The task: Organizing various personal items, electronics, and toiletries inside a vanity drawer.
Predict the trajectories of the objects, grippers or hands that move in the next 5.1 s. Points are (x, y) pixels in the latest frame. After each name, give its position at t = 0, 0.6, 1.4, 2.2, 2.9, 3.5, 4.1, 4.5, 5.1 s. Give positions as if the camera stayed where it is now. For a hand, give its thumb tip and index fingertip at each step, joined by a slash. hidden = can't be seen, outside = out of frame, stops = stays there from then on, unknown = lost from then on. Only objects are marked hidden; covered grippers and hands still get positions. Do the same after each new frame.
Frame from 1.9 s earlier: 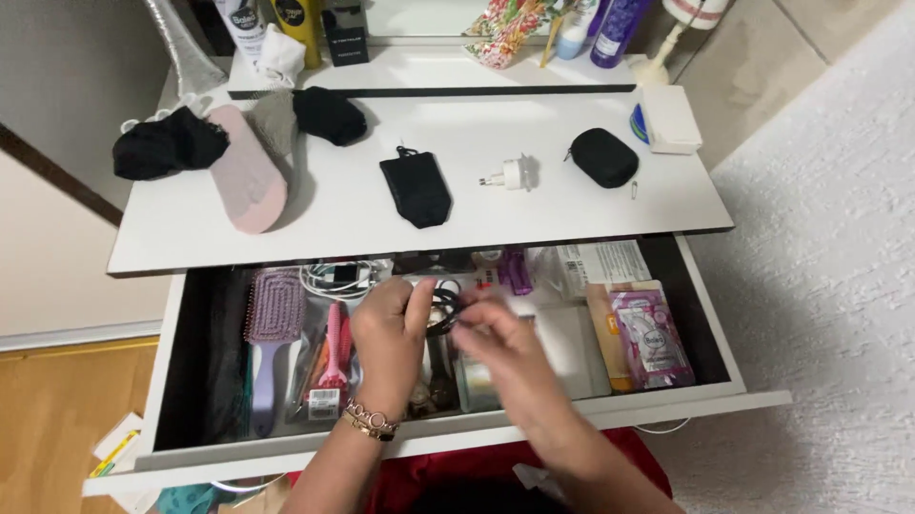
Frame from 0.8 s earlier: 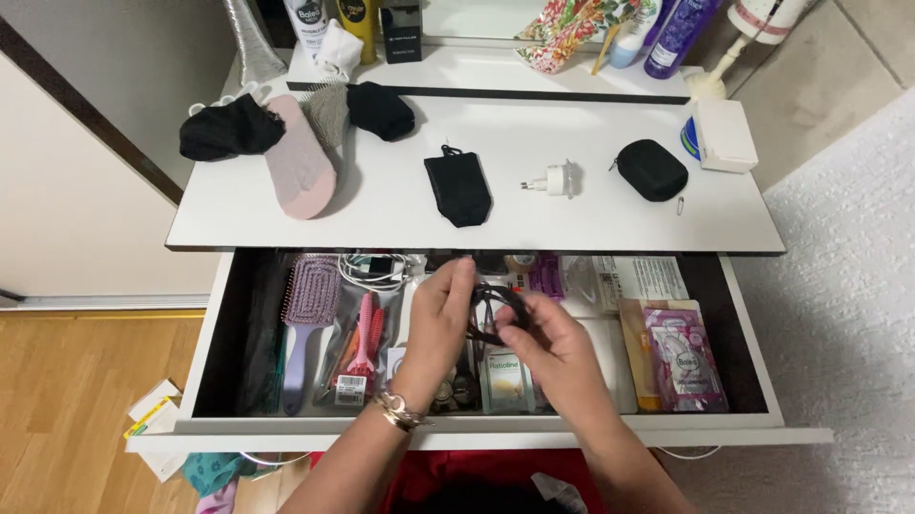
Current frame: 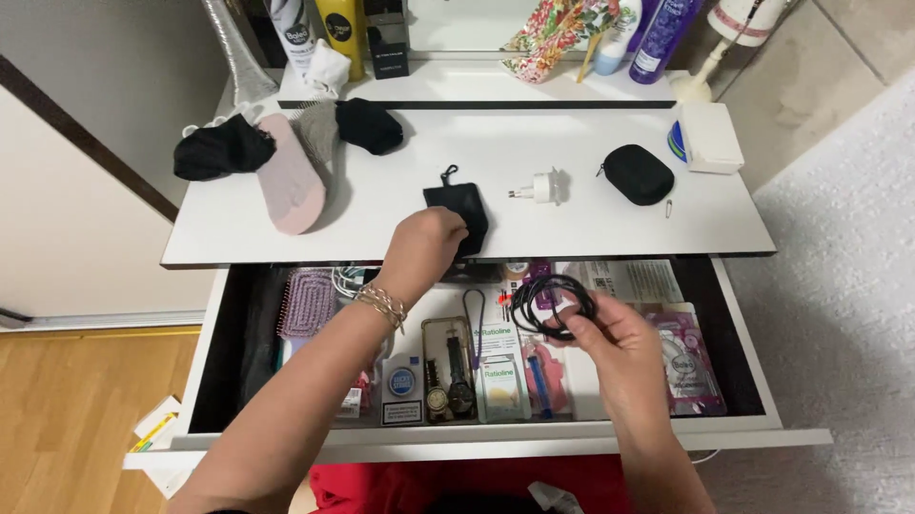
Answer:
coiled black cable: (552, 307) (524, 226) (551, 236) (505, 312) (550, 320) (491, 299) (531, 384) hidden hidden
black fabric pouch with clip: (459, 216) (477, 229) (483, 253) (458, 286) (473, 293) (476, 352) (486, 440) (472, 441) (474, 449)
left hand: (451, 236)/(455, 241) (471, 220)/(482, 215) (476, 223)/(486, 219) (471, 235)/(482, 214) (493, 342)/(493, 277) (510, 358)/(521, 315) (467, 375)/(534, 407) (466, 383)/(537, 412) (456, 368)/(523, 380)
right hand: (567, 318)/(566, 295) (531, 234)/(531, 205) (548, 214)/(538, 195) (517, 288)/(487, 280) (547, 296)/(524, 284) (511, 292)/(490, 268) (493, 422)/(485, 359) (517, 400)/(458, 359) (494, 423)/(503, 422)

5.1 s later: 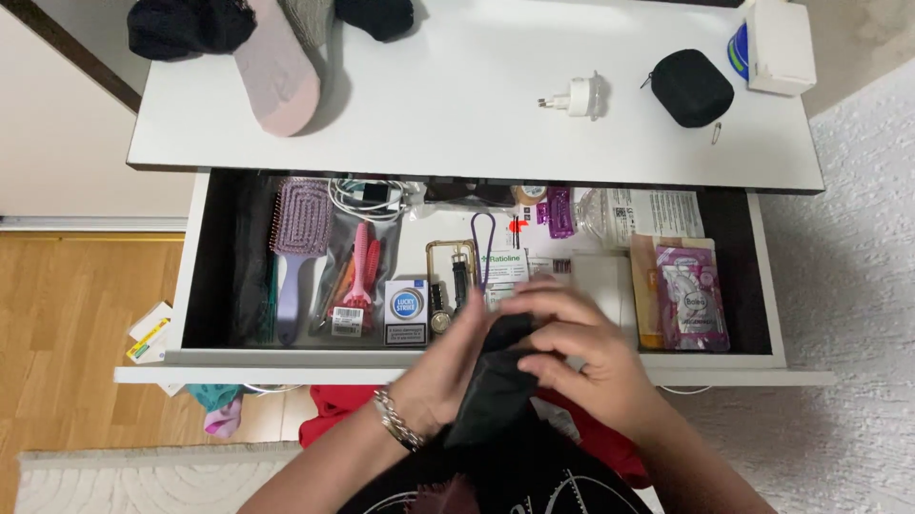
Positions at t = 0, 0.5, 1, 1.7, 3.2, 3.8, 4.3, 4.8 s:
black fabric pouch with clip: (496, 383) (515, 331) (512, 338) (527, 342) (512, 337) (556, 269) (584, 269) (578, 275)
left hand: (477, 298)/(545, 312) (507, 319)/(523, 303) (514, 322)/(531, 300) (527, 340)/(543, 319) (511, 324)/(518, 305) (500, 315)/(509, 307) (495, 313)/(508, 295) (487, 261)/(495, 254)
right hand: (518, 358)/(526, 357) (527, 318)/(536, 313) (536, 327)/(546, 326) (544, 338)/(551, 345) (519, 319)/(536, 303) (605, 246)/(594, 243) (639, 251)/(624, 249) (621, 288)/(618, 288)

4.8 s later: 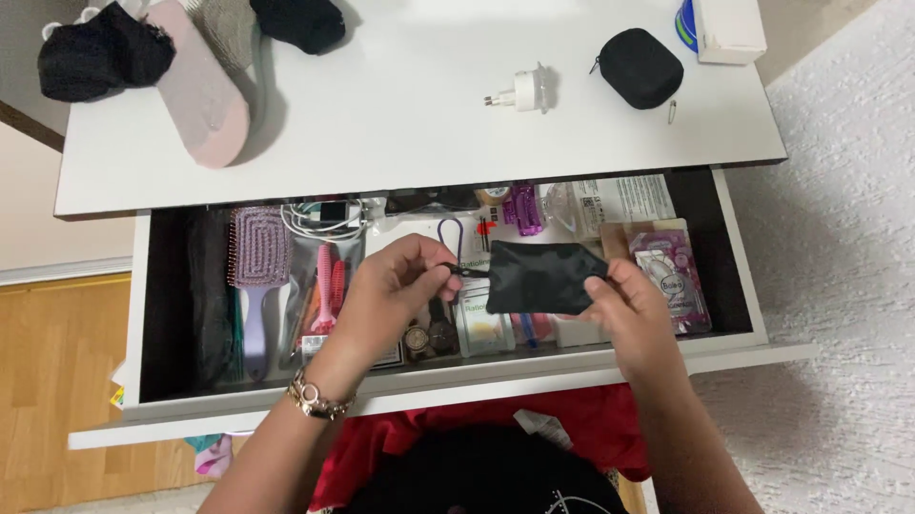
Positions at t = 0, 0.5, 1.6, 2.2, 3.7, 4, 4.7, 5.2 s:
black fabric pouch with clip: (545, 277) (559, 269) (567, 252) (451, 231) (426, 227) (410, 230) stops
white plug adapter: (523, 91) (523, 91) (523, 91) (523, 91) (523, 91) (523, 91) (409, 236) (369, 275)
left hand: (448, 275)/(455, 266) (522, 237)/(549, 277) (281, 305)/(289, 297) (353, 320)/(367, 304) (405, 258)/(410, 249) (401, 261)/(396, 253) (344, 245)/(348, 235) (349, 277)/(351, 270)
right hand: (591, 284)/(588, 283) (546, 309)/(546, 326) (589, 234)/(580, 224) (480, 246)/(492, 227) (444, 253)/(434, 223) (495, 155)/(501, 142) (423, 274)/(416, 213) (380, 300)/(371, 257)

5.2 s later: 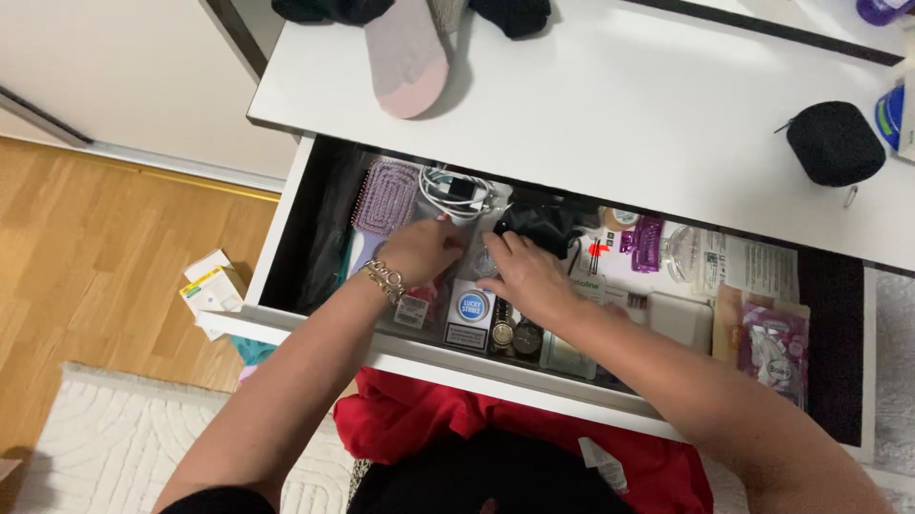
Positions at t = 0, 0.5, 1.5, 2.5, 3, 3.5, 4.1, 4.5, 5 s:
black zippered case: (835, 143) (835, 143) (774, 141) (576, 267) (591, 292) (626, 343) (589, 394) (581, 364) (567, 296)
left hand: (461, 253)/(460, 247) (460, 258)/(463, 254) (496, 244)/(499, 238) (555, 200)/(614, 221) (604, 241)/(638, 229) (660, 399)/(642, 223) (656, 450)/(634, 282) (635, 385)/(642, 327) (553, 229)/(571, 264)
right hand: (480, 283)/(486, 241) (482, 281)/(482, 256) (756, 172)/(804, 130) (774, 250)/(826, 206) (792, 257)/(792, 238) (652, 302)/(638, 291) (614, 365)/(598, 362) (632, 362)/(633, 375) (571, 366)/(571, 361)

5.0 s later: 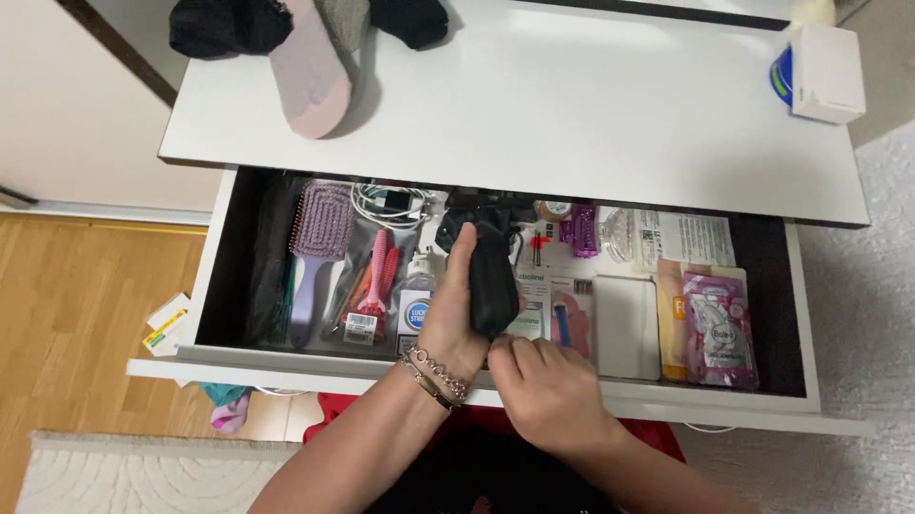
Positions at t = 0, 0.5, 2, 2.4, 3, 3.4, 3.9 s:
black zippered case: (492, 286) (473, 270) (463, 298) (460, 305) (515, 326) (480, 293) (453, 283)
left hand: (470, 222)/(496, 254) (414, 238)/(469, 233) (440, 265)/(470, 273) (452, 283)/(450, 276) (540, 368)/(527, 303) (485, 299)/(482, 273) (457, 277)/(455, 268)
right hand: (505, 353)/(506, 349) (507, 331)/(505, 336) (473, 350)/(494, 336) (498, 345)/(498, 348) (540, 311)/(543, 320) (547, 236)/(571, 224) (538, 207)/(571, 234)

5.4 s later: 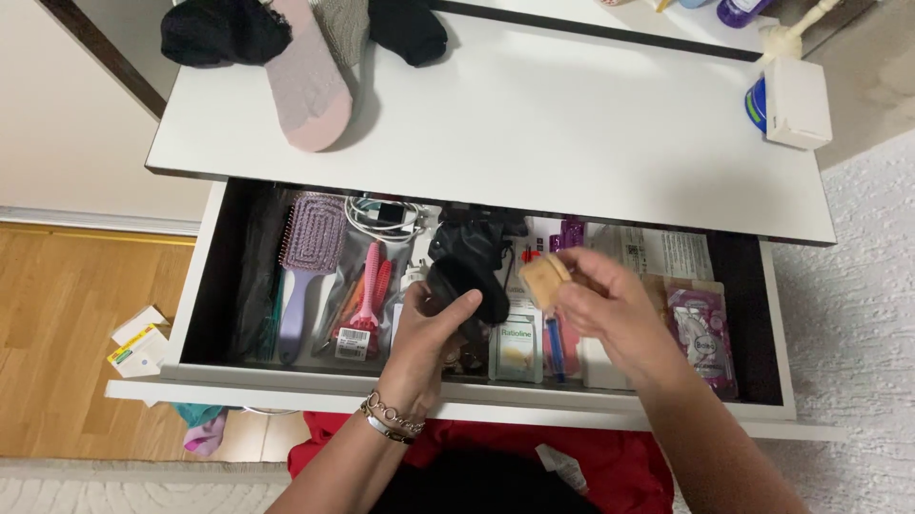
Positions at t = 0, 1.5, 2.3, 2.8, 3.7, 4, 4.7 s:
black zippered case: (469, 293) (484, 163) stops
round wooden container with white insert: (552, 277) (572, 293) (550, 295) (548, 310) (606, 296) (613, 309) (638, 301)
round wooden lid: (538, 284) (555, 293) (531, 286) (527, 300) (531, 292) (530, 298) (523, 300)
left hand: (490, 283)/(455, 292) (568, 309)/(559, 267) (530, 247)/(539, 276) (533, 256)/(536, 306) (526, 240)/(546, 291) (536, 246)/(555, 314) (513, 241)/(543, 283)
right hand: (541, 295)/(543, 261) (588, 279)/(550, 287) (545, 324)/(574, 271) (557, 329)/(554, 283) (630, 309)/(570, 270) (642, 322)/(572, 289) (654, 322)/(595, 280)

